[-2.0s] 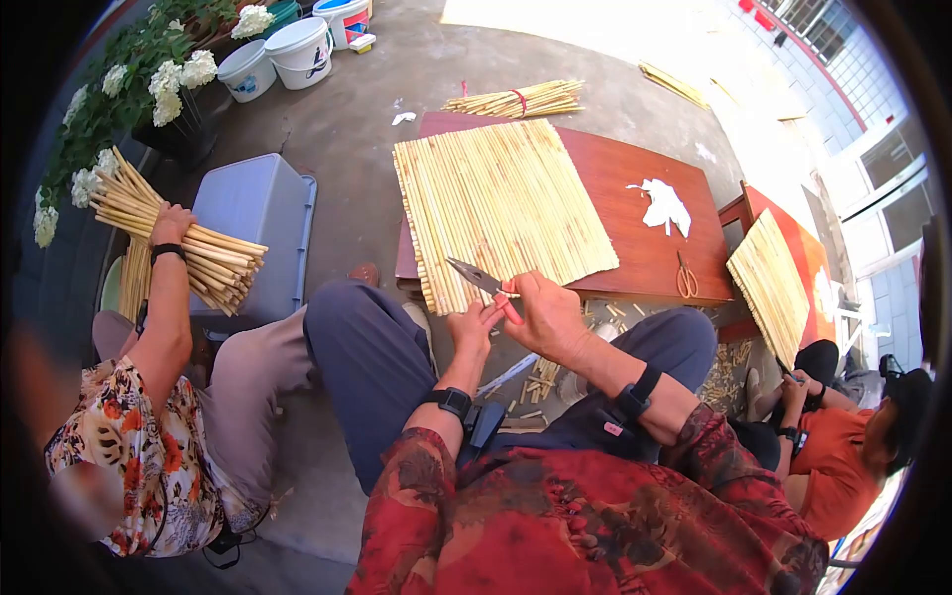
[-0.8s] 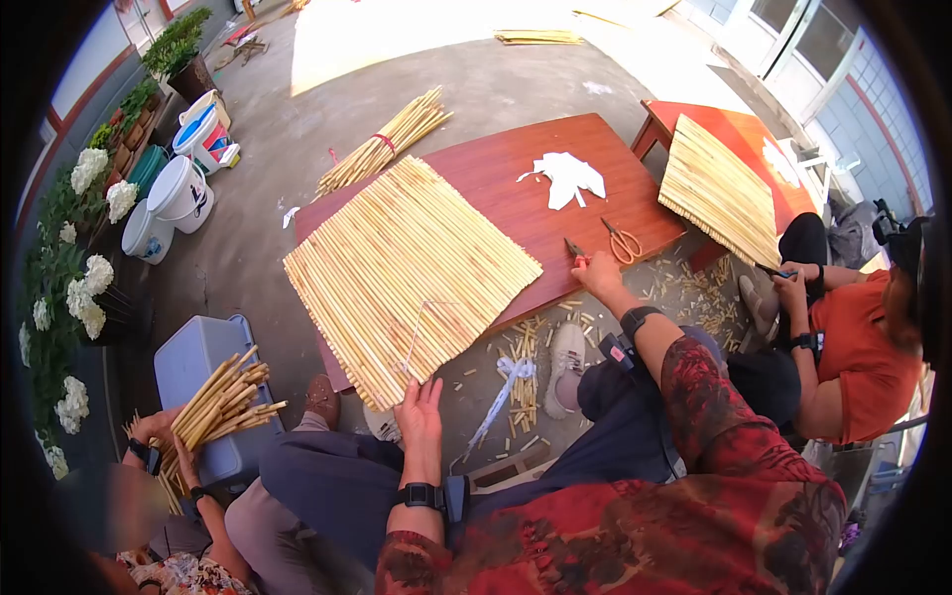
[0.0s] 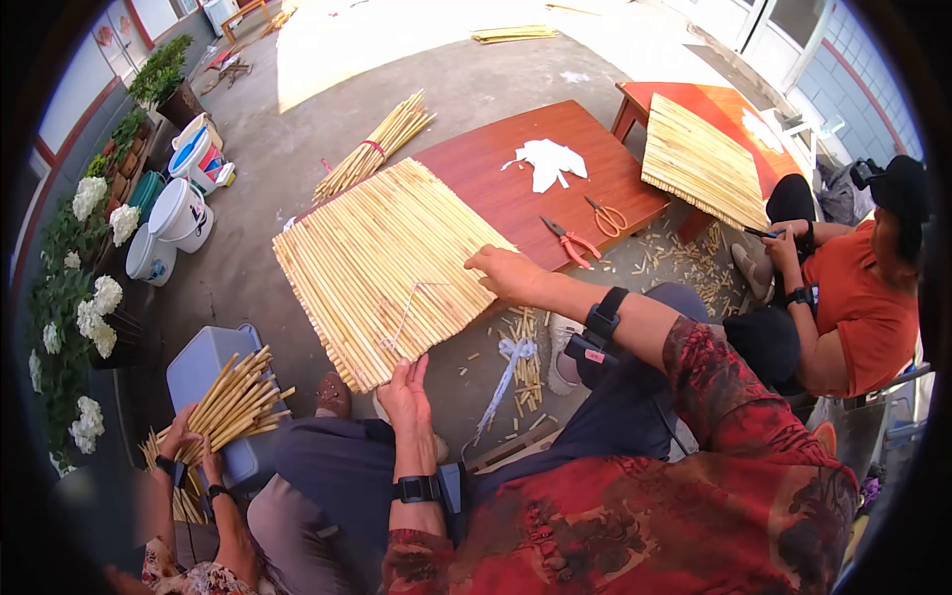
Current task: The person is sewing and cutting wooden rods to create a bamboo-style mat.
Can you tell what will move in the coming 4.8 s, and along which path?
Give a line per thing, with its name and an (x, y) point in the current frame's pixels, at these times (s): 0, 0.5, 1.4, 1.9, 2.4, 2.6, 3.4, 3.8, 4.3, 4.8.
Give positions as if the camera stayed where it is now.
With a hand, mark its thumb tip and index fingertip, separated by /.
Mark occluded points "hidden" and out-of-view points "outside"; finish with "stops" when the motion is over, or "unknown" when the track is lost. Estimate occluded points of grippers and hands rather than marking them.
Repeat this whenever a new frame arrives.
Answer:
bamboo-style rod mat: (394, 268) (410, 283) (426, 241) (412, 239) (418, 278) (429, 282) (403, 295) (418, 290) (435, 291) (437, 281)
white thread with needle: (409, 309) (397, 342) (468, 370) (531, 318) (487, 364) (482, 351) (474, 362) (537, 289) (559, 289) (561, 264)
left hand: (410, 353)/(395, 337) (395, 399)/(379, 372) (414, 386)/(396, 365) (443, 395)/(403, 354) (449, 432)/(423, 381) (436, 429)/(400, 389) (407, 412)/(402, 408) (438, 431)/(433, 427) (480, 455)/(471, 452) (467, 443)/(471, 428)
right hand: (483, 286)/(467, 270) (423, 380)/(421, 367) (533, 403)/(527, 406) (586, 293)/(583, 264) (501, 379)/(478, 359) (506, 388)/(480, 370) (517, 349)/(520, 342) (534, 315)/(533, 303) (561, 312)/(557, 302) (583, 258)/(584, 252)

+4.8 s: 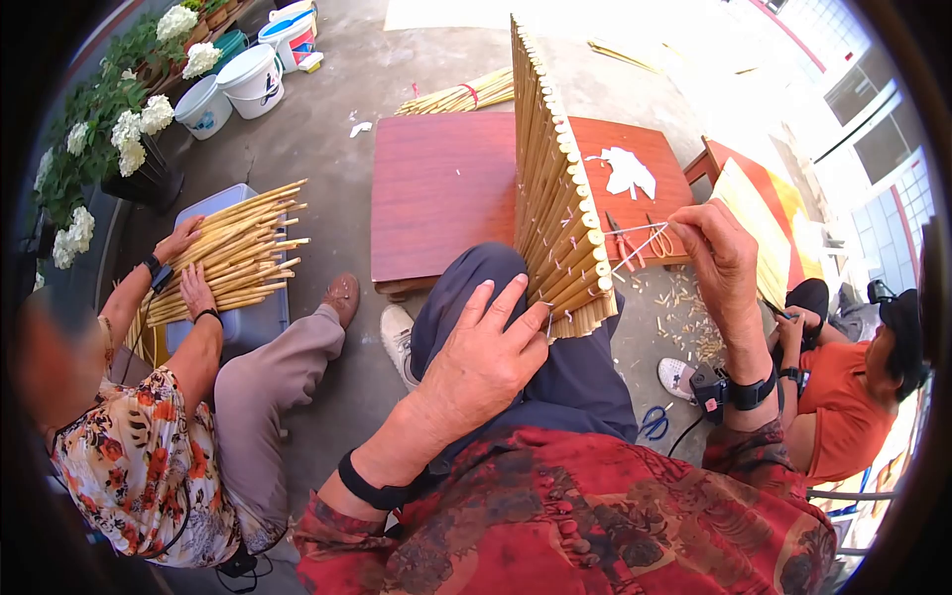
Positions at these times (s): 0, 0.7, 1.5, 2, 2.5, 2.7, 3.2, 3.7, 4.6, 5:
bamboo-style rod mat: (559, 201) (577, 208) (561, 176) (544, 156) (560, 156) (552, 162) (548, 161) (529, 155) (501, 169) (523, 166)
white thread with needle: (640, 238) (684, 230) (596, 308) (554, 326) (572, 312) (573, 286) (570, 264) (558, 273) (517, 319) (548, 297)
left hand: (526, 357)/(535, 343) (530, 323)/(552, 295) (535, 310)/(519, 249) (516, 270)/(499, 255) (520, 260)/(502, 239) (519, 258)/(508, 240) (499, 259)/(483, 232) (470, 264)/(454, 235) (415, 269)/(396, 240) (426, 261)/(409, 231)
right hand: (679, 228)/(683, 222) (757, 197)/(745, 193) (616, 327)/(619, 309) (581, 351)/(574, 365) (598, 353)/(590, 358) (626, 287)/(607, 273) (655, 280)/(649, 266) (632, 291)/(628, 281) (683, 336)/(685, 337) (674, 316)/(674, 299)

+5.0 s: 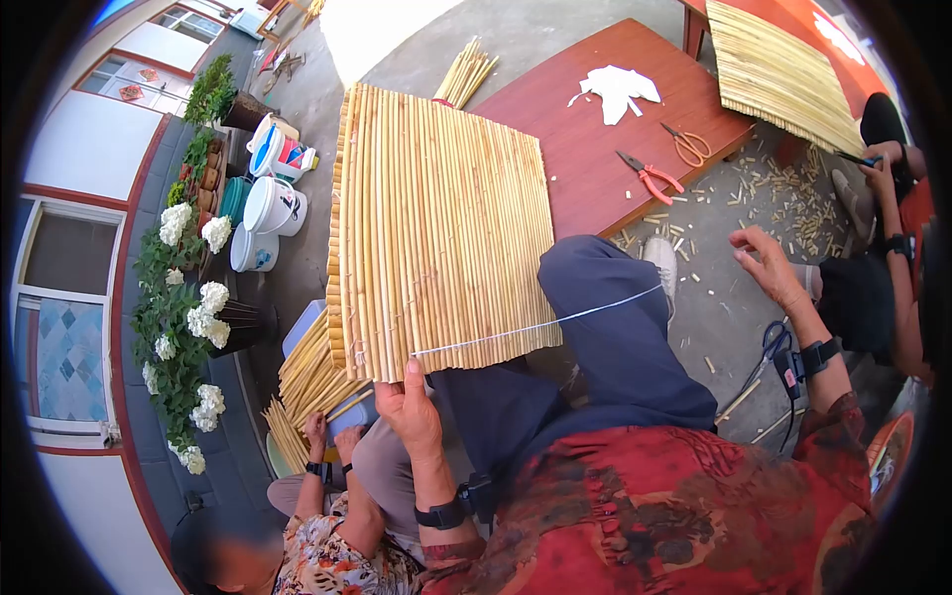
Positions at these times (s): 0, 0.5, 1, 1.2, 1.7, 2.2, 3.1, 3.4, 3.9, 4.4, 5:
bamboo-style rod mat: (439, 231) (445, 226) (425, 238) (431, 234) (423, 242) (436, 232) (434, 274) (434, 274) (434, 274) (436, 255) (446, 246)
white thread with needle: (543, 323) (498, 339) (585, 317) (596, 312) (602, 312) (520, 355) (470, 379) (465, 375) (464, 372) (461, 369) (503, 358)
left hand: (407, 363)/(388, 343) (398, 363)/(386, 343) (394, 361)/(383, 341) (396, 359)/(385, 339) (394, 356)/(377, 335) (409, 365)/(386, 339) (502, 421)/(502, 402) (503, 419)/(505, 410) (486, 416)/(487, 398) (438, 388)/(418, 363) (432, 347)/(418, 325)
right hand: (719, 253)/(713, 231) (606, 321)/(597, 313) (763, 294)/(764, 297) (776, 290)/(777, 292) (806, 293)/(802, 297) (597, 351)/(609, 348) (518, 428)/(514, 416) (494, 445)/(500, 424) (502, 399)/(513, 387) (501, 393)/(492, 372) (537, 349)/(538, 339)

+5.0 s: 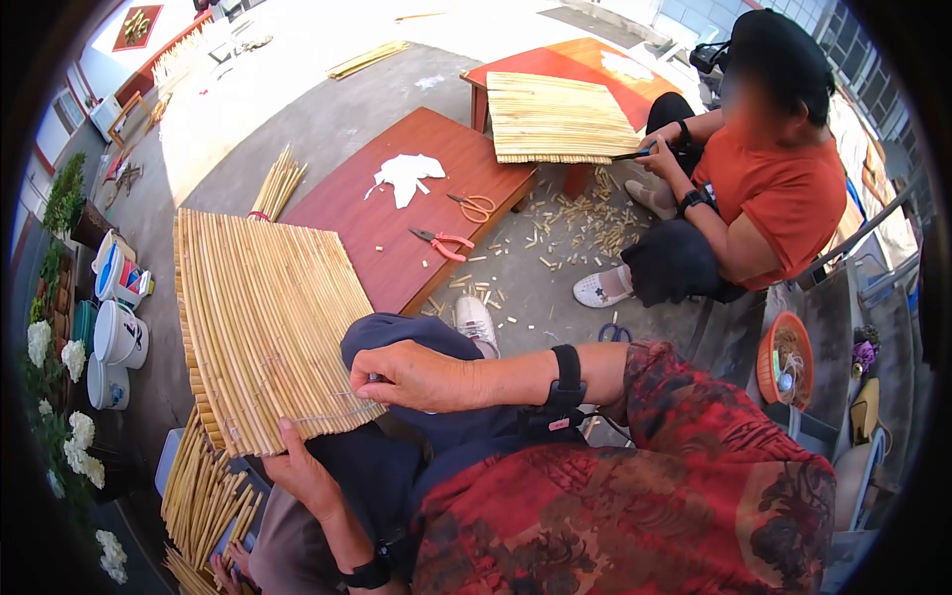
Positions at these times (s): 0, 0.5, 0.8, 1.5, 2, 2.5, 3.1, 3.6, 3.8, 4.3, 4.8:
bamboo-style rod mat: (271, 324) (283, 311) (276, 319) (265, 330) (267, 325) (265, 324) (263, 324) (304, 296) (313, 306) stops
white thread with needle: (339, 412) (349, 418) (342, 423) (310, 431) (299, 440) (298, 442) (297, 440) hidden hidden hidden hidden
left hand: (279, 424)/(263, 409) (296, 437)/(279, 420) (323, 442)/(302, 429) (312, 449)/(289, 433) (311, 459)/(276, 442) unknown
right hand: (366, 396)/(365, 388) (345, 387)/(342, 376) (334, 394)/(331, 384) (324, 424)/(313, 418) (320, 439)/(302, 434) (323, 441)/(303, 437) (329, 436)/(309, 434) (399, 400)/(370, 392) (398, 394)/(377, 389) (395, 388)/(376, 380) (408, 391)/(396, 389)

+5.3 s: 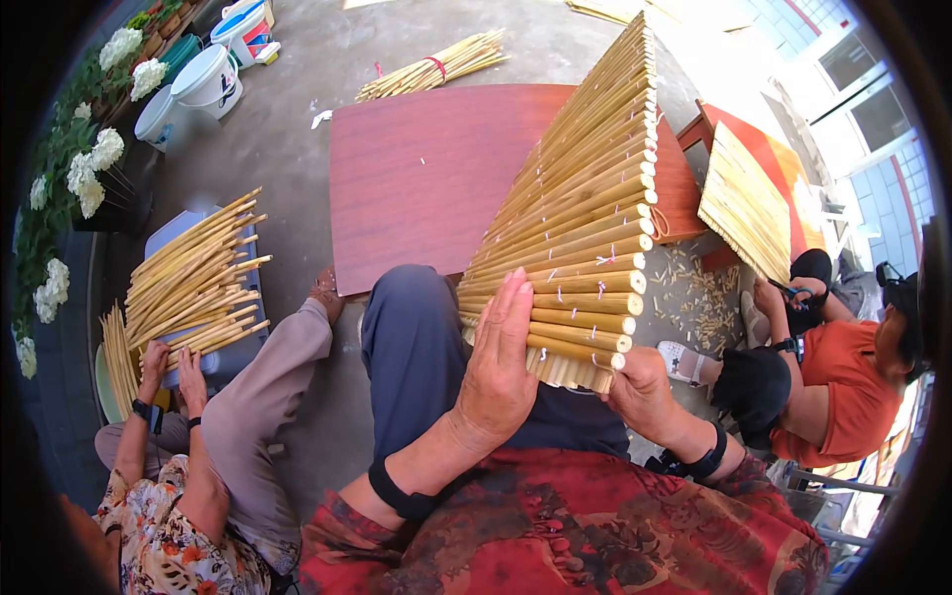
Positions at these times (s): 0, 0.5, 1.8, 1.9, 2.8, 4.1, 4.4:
bamboo-style rod mat: (573, 231) hidden (588, 243) (585, 243) (580, 165) (568, 169) (558, 155)
white thread with needle: hidden hidden hidden hidden (529, 343) (542, 344) (565, 339)
right hand: (585, 369)/(573, 354) (573, 360)/(561, 333) (563, 384)/(551, 346) (563, 382)/(550, 343) (518, 343)/(515, 330) (545, 353)/(557, 345) (549, 320)/(559, 296)

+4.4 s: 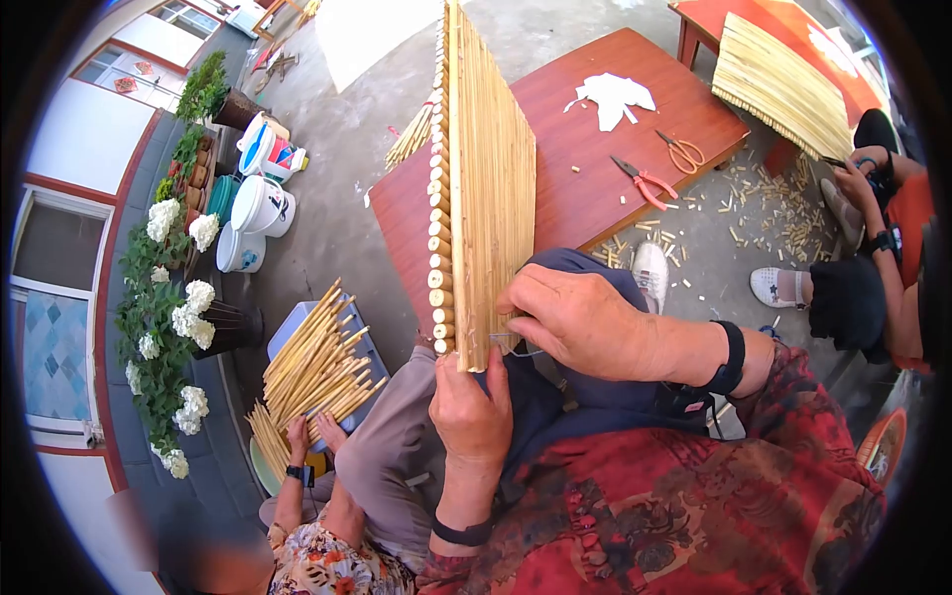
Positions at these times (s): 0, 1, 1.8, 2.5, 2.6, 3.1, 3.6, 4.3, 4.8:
bamboo-style rod mat: (480, 186) (499, 218) (515, 238) (524, 235) (519, 236) (505, 231) (497, 233) (508, 225) (495, 235)
white thread with needle: (513, 345) (546, 360) stops
left hand: (496, 353)/(472, 349) (522, 360)/(482, 327) (526, 349)/(509, 314) (530, 345)/(499, 307) (528, 344)/(498, 305) (528, 348)/(491, 304) (528, 345)/(486, 303) (509, 323)/(487, 284) (463, 330)/(445, 302)
right hand: (517, 328)/(513, 307) (568, 311)/(552, 286) (633, 371)/(603, 345) (576, 367)/(544, 329) (570, 363)/(539, 328) (555, 340)/(523, 321) (537, 342)/(511, 320) (586, 174)/(568, 174) (548, 272)/(539, 247)

